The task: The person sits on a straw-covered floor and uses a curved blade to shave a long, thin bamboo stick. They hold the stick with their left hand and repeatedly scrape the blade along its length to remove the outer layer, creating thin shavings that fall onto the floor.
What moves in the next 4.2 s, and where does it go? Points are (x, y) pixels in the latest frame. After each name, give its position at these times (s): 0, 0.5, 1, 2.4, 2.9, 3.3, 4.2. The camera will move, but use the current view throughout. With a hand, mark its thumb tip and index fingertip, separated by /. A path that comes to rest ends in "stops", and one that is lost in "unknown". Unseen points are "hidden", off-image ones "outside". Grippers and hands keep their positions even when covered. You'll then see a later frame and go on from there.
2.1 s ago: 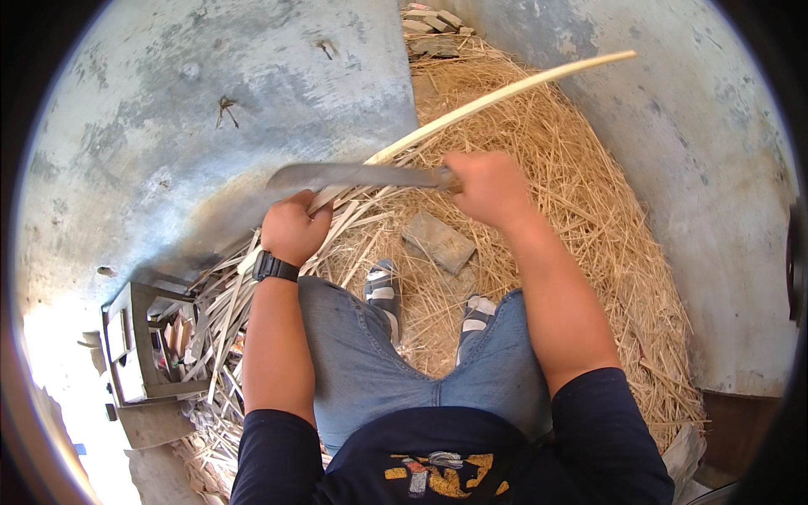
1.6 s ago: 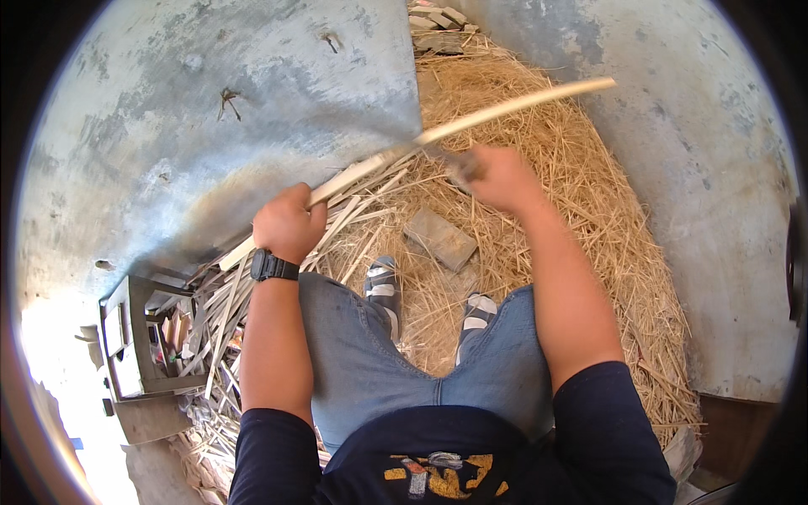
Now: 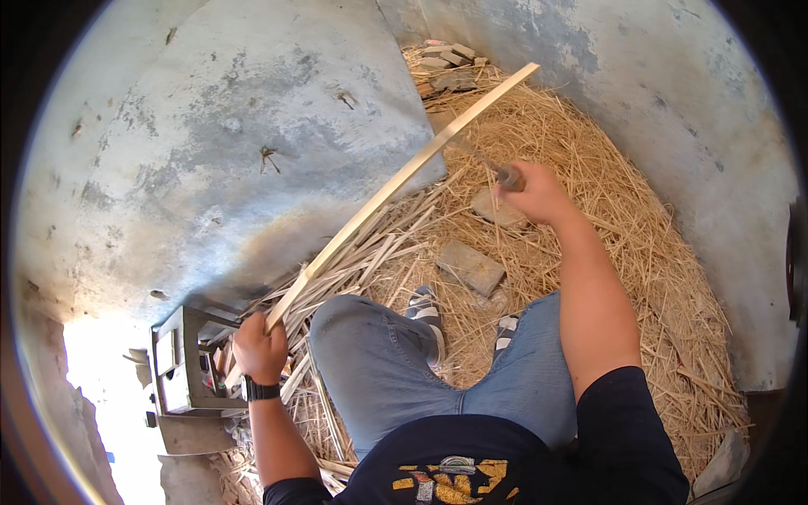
curved machete with wooden handle: (472, 150) (474, 139) (460, 136) (399, 192) (399, 202) (395, 214) (395, 206)
long thin bamboo strip: (381, 197) (360, 208) (370, 220) (367, 251) (361, 217) (358, 216) (353, 209)
left hand: (274, 322)/(267, 332) (254, 359)/(251, 370) (257, 364)/(254, 371) (265, 327)/(263, 324) (276, 319)/(273, 307) (284, 320)/(281, 316) (293, 324)/(276, 345)
right hand: (495, 192)/(498, 180) (487, 188)/(493, 179) (481, 188)/(485, 176) (452, 220)/(458, 205) (457, 227)/(457, 209) (459, 233)/(458, 215) (459, 222)/(459, 205)

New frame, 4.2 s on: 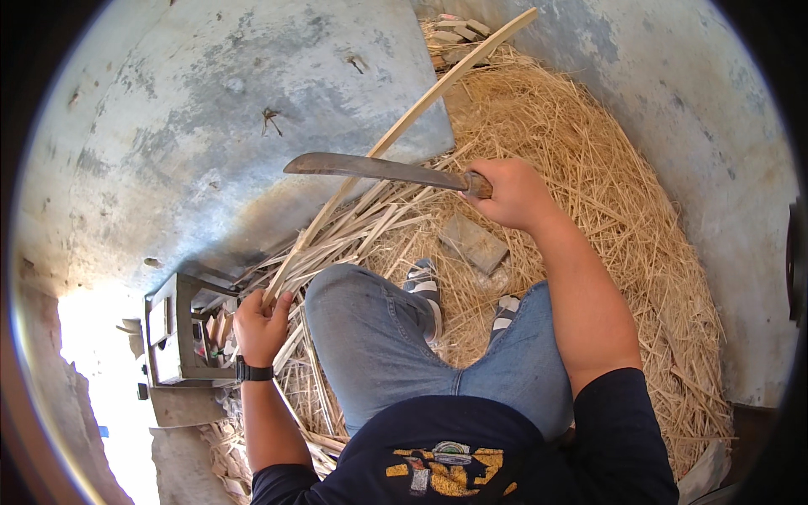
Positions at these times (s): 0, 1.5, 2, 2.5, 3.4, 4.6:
curved machete with wooden handle: (404, 173) (401, 152) (412, 150) (424, 131) (457, 114) (470, 114)
long thin bamboo strip: (359, 174) (370, 175) (300, 154) (352, 161) (358, 180) (362, 176)
left hand: (289, 293)/(269, 314) (264, 292)/(251, 312) (248, 293)/(247, 315) (260, 294)/(249, 316) (241, 313)/(234, 323) (245, 311)/(238, 320)
right hand: (470, 194)/(471, 177) (465, 178)/(469, 167) (478, 185)/(478, 170) (485, 167)/(488, 155) (494, 161)/(502, 153) (494, 162)/(498, 150)

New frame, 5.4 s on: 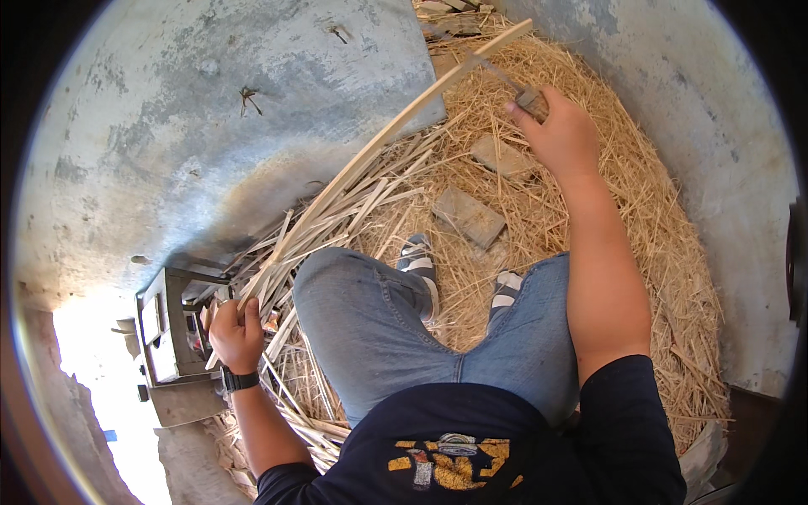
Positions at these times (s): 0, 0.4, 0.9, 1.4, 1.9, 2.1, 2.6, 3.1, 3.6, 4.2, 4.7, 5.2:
curved machete with wooden handle: (502, 76) (428, 107) (499, 64) (458, 87) (488, 72) (480, 76) (456, 89) (444, 95) (441, 95) (438, 96) (429, 100) (440, 91)
left hand: (251, 298)/(244, 311) (251, 299)/(242, 317) (250, 301)/(241, 320) (259, 298)/(247, 321) (257, 299)/(247, 317) (259, 300)/(246, 321) (263, 302)/(251, 327) (260, 293)/(251, 314) (268, 283)/(256, 308) (274, 281)/(258, 307) (274, 278)/(263, 299) (272, 276)/(260, 295)
right hand: (502, 113)/(523, 104) (468, 155)/(485, 142) (502, 126)/(518, 128) (478, 150)/(493, 144) (495, 135)/(509, 132) (489, 141)/(504, 137) (477, 154)/(489, 147) (477, 160)/(491, 149) (466, 162)/(481, 152) (467, 162)/(480, 151) (458, 165)/(473, 157) (463, 160)/(481, 153)

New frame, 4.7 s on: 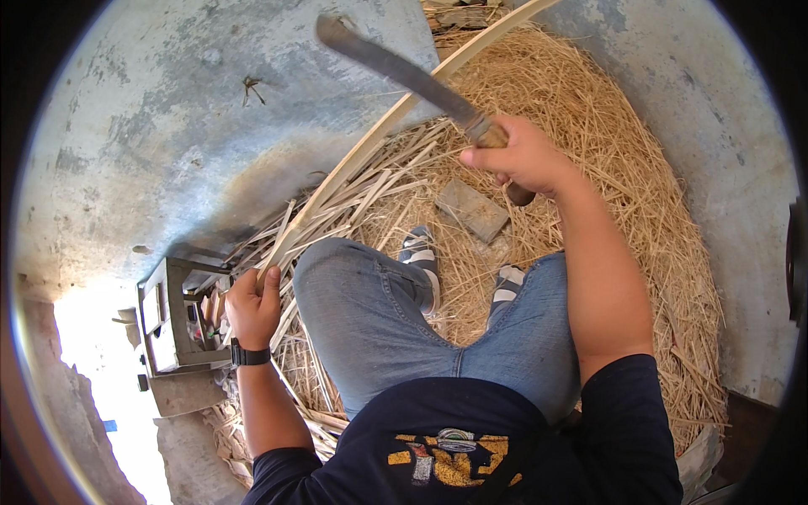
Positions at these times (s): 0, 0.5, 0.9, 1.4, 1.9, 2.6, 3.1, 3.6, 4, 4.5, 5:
curved machete with wooden handle: (433, 91) (445, 82) (428, 95) (465, 72) (473, 67) (436, 85) (505, 62) (462, 70) (468, 68) (470, 68) (452, 91)
long thin bamboo strip: (371, 135) (367, 133) (370, 134) (363, 131) (363, 131) (395, 95) (441, 77) (430, 79) (423, 81) (435, 79) (439, 101)
left hand: (274, 268)/(262, 290) (271, 266)/(259, 285) (268, 265)/(258, 281) (262, 263)/(254, 278) (263, 262)/(255, 277) (309, 180)/(286, 201) (384, 143)/(355, 152) (380, 152)/(352, 162) (375, 146)/(350, 153) (374, 143)/(348, 154) (376, 151)/(347, 162)
right hand: (461, 157)/(477, 149) (466, 151)/(485, 145) (461, 160)/(480, 151) (478, 144)/(496, 140) (484, 141)/(500, 136) (474, 153)/(490, 144) (509, 128)/(525, 125) (492, 130)/(507, 119) (501, 129)/(512, 113) (508, 125)/(517, 113) (501, 133)/(506, 119)

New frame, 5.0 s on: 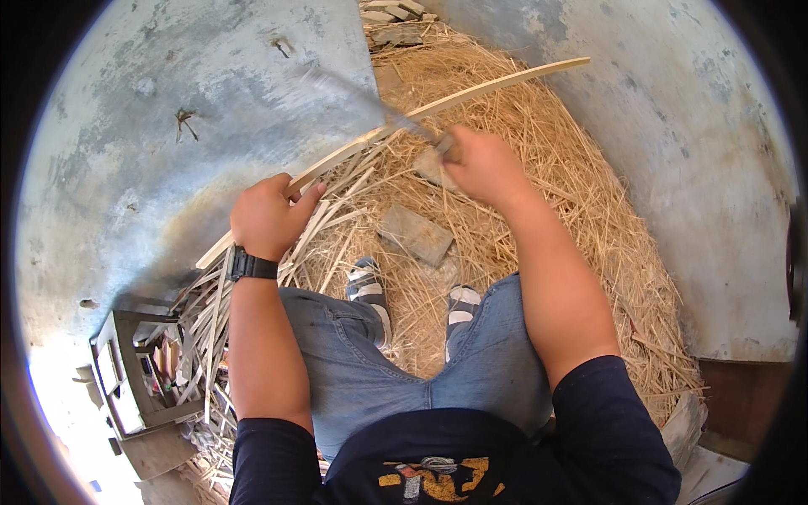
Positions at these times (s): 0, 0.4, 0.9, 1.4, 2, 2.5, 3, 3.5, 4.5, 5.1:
curved machete with wooden handle: (398, 117) (432, 96) (377, 128) (343, 171) (436, 97) (444, 89) (400, 126) (441, 83) (392, 126) (410, 104)
long thin bamboo strip: (385, 130) (384, 112) (391, 110) (401, 125) (397, 103) (396, 110) (401, 111) (386, 106) stops
left hand: (320, 188)/(289, 202) (315, 183)/(281, 201) (324, 181)/(291, 188) (348, 182)/(317, 186) (333, 184)/(301, 197) (332, 181)/(301, 194) (333, 176)/(303, 184) (329, 170)/(294, 190) stops
right hand: (450, 159)/(453, 145) (467, 147)/(469, 132) (444, 164)/(448, 148) (424, 180)/(425, 165) (465, 147)/(466, 131) (469, 150)/(470, 135) (462, 165)/(465, 149) (466, 145)/(471, 131) (458, 164)/(457, 145) (464, 154)/(470, 138)

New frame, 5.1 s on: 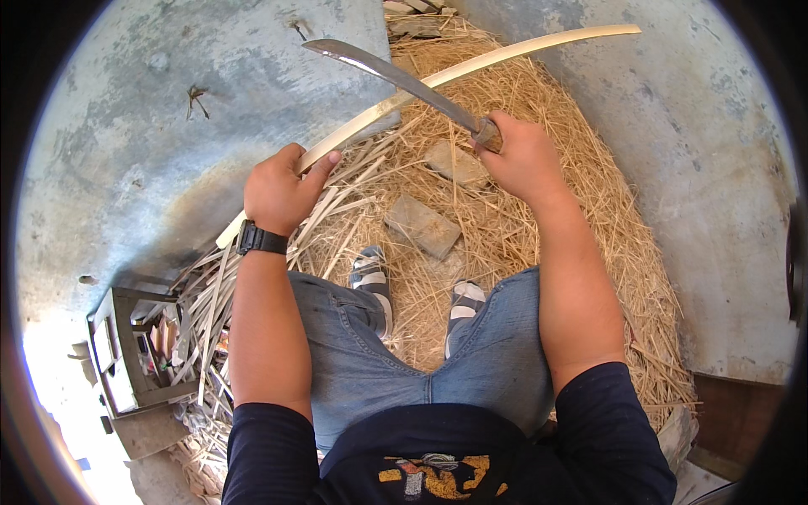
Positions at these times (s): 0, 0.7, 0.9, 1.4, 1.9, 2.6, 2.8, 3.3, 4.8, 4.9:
curved machete with wooden handle: (427, 93) (426, 94) (437, 92) (439, 81) (433, 88) (460, 88) (475, 84) (483, 77) (374, 143) (376, 143)
long thin bamboo strip: (404, 97) (406, 99) (405, 102) (406, 98) (408, 105) (422, 132) (426, 129) (429, 130) (397, 127) (396, 128)
left hand: (339, 156)/(303, 172) (345, 165)/(306, 176) (347, 163)/(307, 172) (339, 152)/(302, 176) (338, 159)/(304, 180) (354, 175)/(316, 193) (358, 181)/(320, 194) (358, 188)/(330, 185) (344, 175)/(314, 186) (345, 175)/(314, 186)
right hand: (479, 147)/(485, 131) (475, 144)/(485, 132) (480, 141)/(489, 130) (467, 141)/(475, 127) (465, 143)/(475, 133) (445, 147)/(456, 140) (451, 140)/(458, 135) (456, 134)/(459, 124) (418, 178)/(431, 158) (422, 176)/(435, 157)

